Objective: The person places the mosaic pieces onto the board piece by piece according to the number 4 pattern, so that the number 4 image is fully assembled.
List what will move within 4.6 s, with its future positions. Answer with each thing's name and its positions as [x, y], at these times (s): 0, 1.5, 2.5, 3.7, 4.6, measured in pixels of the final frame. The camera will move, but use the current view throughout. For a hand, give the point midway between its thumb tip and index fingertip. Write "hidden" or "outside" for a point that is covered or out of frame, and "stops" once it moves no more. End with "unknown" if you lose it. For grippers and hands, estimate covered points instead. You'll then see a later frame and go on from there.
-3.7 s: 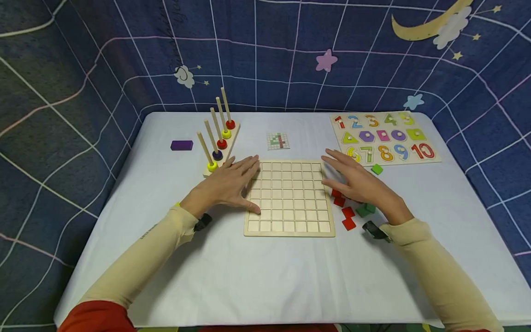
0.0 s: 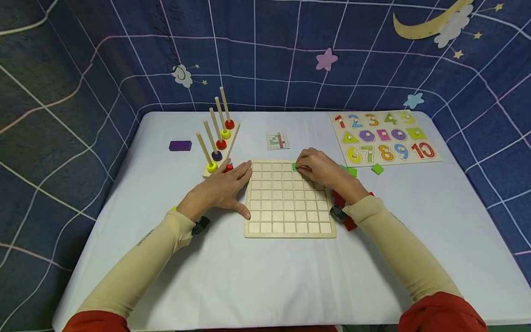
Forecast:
green square mosaic tile: [343, 168] [345, 169] [324, 169] [289, 175] [288, 175]
right hand: [291, 171] [334, 172] [317, 171] [281, 179] [289, 177]

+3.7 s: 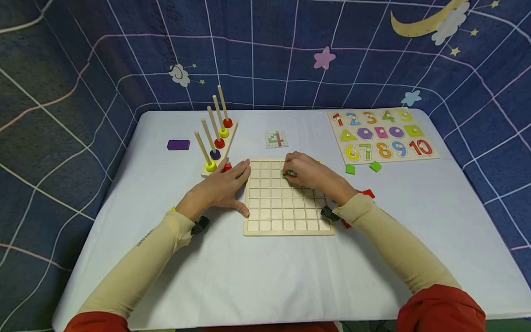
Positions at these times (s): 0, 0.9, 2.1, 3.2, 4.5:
bright green square mosaic tile: [350, 170] [350, 170] [352, 169] [319, 169] [279, 181]
right hand: [279, 177] [287, 175] [341, 174] [311, 173] [270, 186]

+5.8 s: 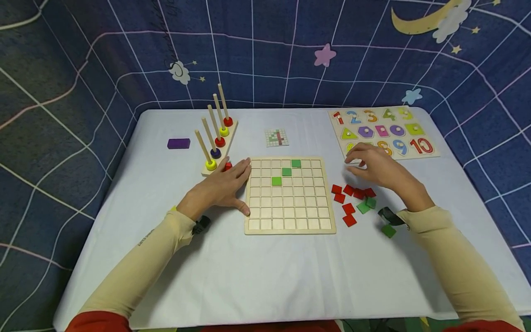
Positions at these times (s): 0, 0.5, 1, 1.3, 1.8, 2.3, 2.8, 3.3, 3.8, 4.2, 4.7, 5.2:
bright green square mosaic tile: hidden [376, 165] [375, 164] [354, 164] [307, 171] [275, 189] [269, 190] stops
right hand: [340, 168] [366, 167] [363, 166] [342, 168] [297, 177] [267, 193] [261, 196] [259, 195] [259, 195] [263, 194] [301, 187] [347, 198]

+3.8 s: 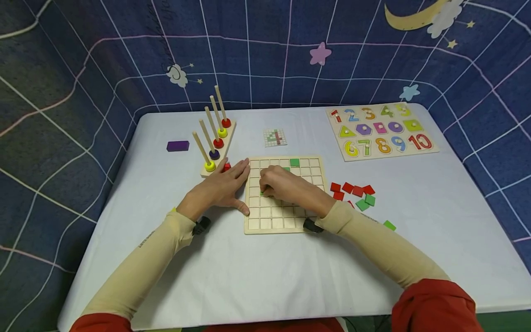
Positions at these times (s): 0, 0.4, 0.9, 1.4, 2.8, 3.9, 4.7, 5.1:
green square mosaic tile: [370, 199] [370, 199] hidden hidden [334, 194] [268, 200] stops
right hand: [258, 195] [261, 194] [299, 186] [345, 196] [326, 197] [261, 205] [261, 206] [270, 205]

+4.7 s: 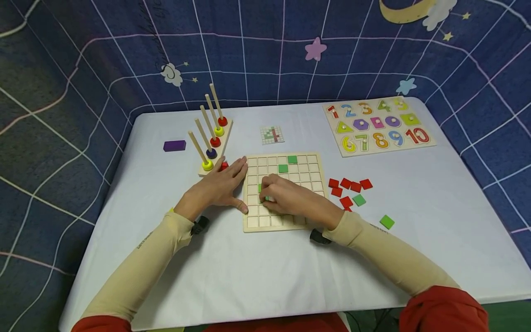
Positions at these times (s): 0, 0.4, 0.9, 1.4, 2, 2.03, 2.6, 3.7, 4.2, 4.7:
bright green square mosaic tile: [387, 221] [387, 221] [387, 221] [387, 221] [385, 222] [385, 222] [349, 205] [277, 196] stops
right hand: [259, 204] [268, 203] [319, 198] [363, 215] [374, 227] [374, 227] [342, 212] [268, 202] [273, 203] [282, 195]

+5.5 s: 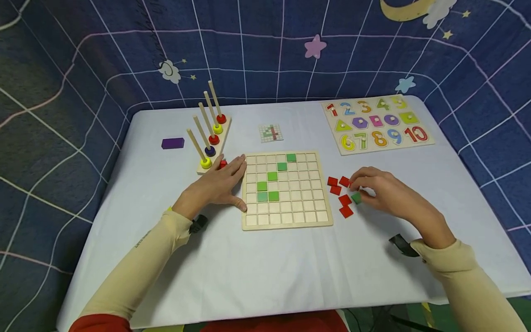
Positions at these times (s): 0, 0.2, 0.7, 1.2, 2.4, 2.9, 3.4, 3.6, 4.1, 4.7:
green square mosaic tile: [357, 197] [358, 198] [358, 200] [337, 197] [285, 196] stops
right hand: [348, 196] [353, 203] [350, 205] [331, 203] [280, 201] [281, 201] [290, 195] [300, 192] [321, 187] [324, 184]

